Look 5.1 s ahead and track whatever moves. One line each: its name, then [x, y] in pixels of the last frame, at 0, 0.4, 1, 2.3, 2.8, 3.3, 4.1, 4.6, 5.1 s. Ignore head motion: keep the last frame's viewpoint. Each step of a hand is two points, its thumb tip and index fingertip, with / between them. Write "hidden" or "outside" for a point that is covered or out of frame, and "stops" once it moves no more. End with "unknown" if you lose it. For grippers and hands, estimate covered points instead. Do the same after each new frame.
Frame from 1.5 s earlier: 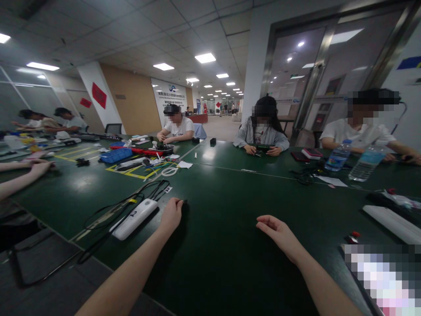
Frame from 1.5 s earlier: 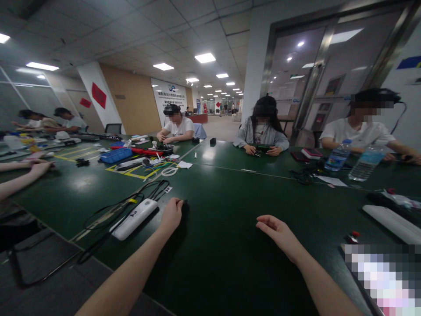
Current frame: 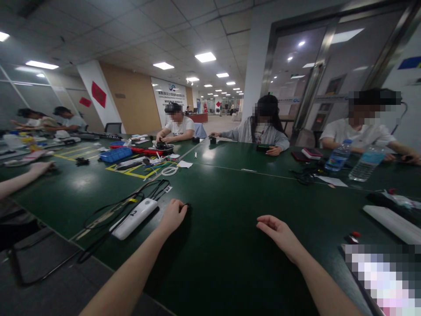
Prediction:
small black plastic mount: [188, 208] [188, 209] [188, 208] [179, 203] [239, 217] [250, 229] [249, 227] stops
left hand: [187, 206]/[185, 209] [186, 214]/[189, 210] [182, 214]/[187, 211] [175, 207]/[174, 199] [232, 221]/[236, 210] [243, 232]/[248, 222] [244, 232]/[249, 222] [239, 228]/[243, 218] [240, 230]/[245, 220]
right hand: [261, 224]/[257, 221] [261, 224]/[257, 221] [261, 224]/[257, 221] [261, 225]/[258, 221] [267, 218]/[263, 214] [265, 221]/[260, 219] [254, 231]/[253, 226] [275, 213]/[272, 209] [274, 213]/[271, 209]

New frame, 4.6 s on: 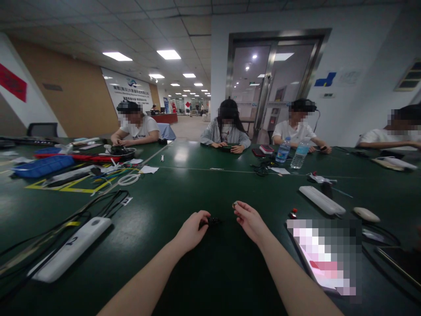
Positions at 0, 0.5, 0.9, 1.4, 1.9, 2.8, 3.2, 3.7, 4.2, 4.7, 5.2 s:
small black plastic mount: [213, 222] [214, 222] [215, 219] [215, 219] [144, 217] [147, 218] stops
small silver metal nut: [234, 205] [233, 206] [219, 216] hidden hidden hidden hidden hidden hidden hidden hidden
left hand: [206, 227]/[210, 217] [207, 229]/[212, 218] [209, 215]/[212, 213] [210, 220]/[213, 218] [139, 213]/[139, 211] [144, 216]/[145, 214] [145, 219]/[146, 218] [142, 222]/[144, 219] [142, 221]/[142, 221] [138, 218]/[140, 216] [142, 222]/[144, 218]
right hand: [237, 206]/[235, 203] [235, 206]/[234, 203] [222, 218]/[219, 212] [222, 218]/[221, 210] [225, 217]/[222, 212] stops

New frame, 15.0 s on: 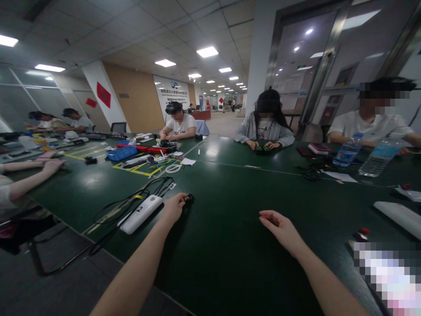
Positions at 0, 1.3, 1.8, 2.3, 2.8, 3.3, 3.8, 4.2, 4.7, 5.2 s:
small black plastic mount: [189, 199] [260, 226] [256, 224] [255, 224] [255, 222] [252, 221] [251, 221] [251, 221] [252, 221] [255, 222]
small silver metal nut: hidden hidden hidden hidden [284, 204] [283, 204] [273, 210] [266, 213] [255, 219] [258, 221]
left hand: [183, 202]/[187, 197] [251, 229]/[258, 223] [251, 228]/[255, 219] [251, 229]/[255, 219] [251, 225]/[253, 215] [249, 227]/[251, 214] [249, 227]/[251, 211] [248, 227]/[252, 212] [255, 225]/[255, 220] [254, 220]/[256, 222]
right hand: [264, 220]/[260, 214] [271, 214]/[266, 211] [261, 231]/[256, 224] [261, 228]/[258, 222] [289, 205]/[285, 202] [288, 205]/[285, 202] [278, 208]/[274, 205] [268, 216]/[266, 209] [258, 225]/[254, 218] [259, 226]/[255, 215]

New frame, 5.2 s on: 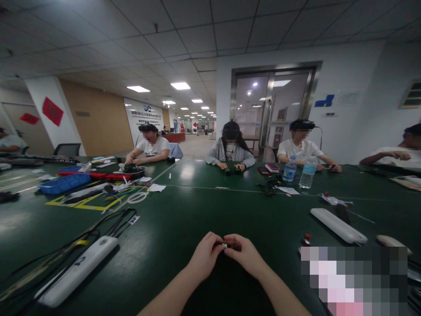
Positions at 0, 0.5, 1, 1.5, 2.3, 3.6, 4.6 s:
small black plastic mount: [222, 247] [187, 240] [159, 237] [161, 237] [146, 233] stops
left hand: [221, 246]/[224, 247] [180, 237]/[182, 239] [155, 233]/[156, 234] [155, 238]/[156, 238] [143, 234]/[142, 237] [145, 235]/[143, 237] [144, 238]/[142, 237]
right hand: [226, 251]/[222, 239] [233, 242]/[231, 233] stops

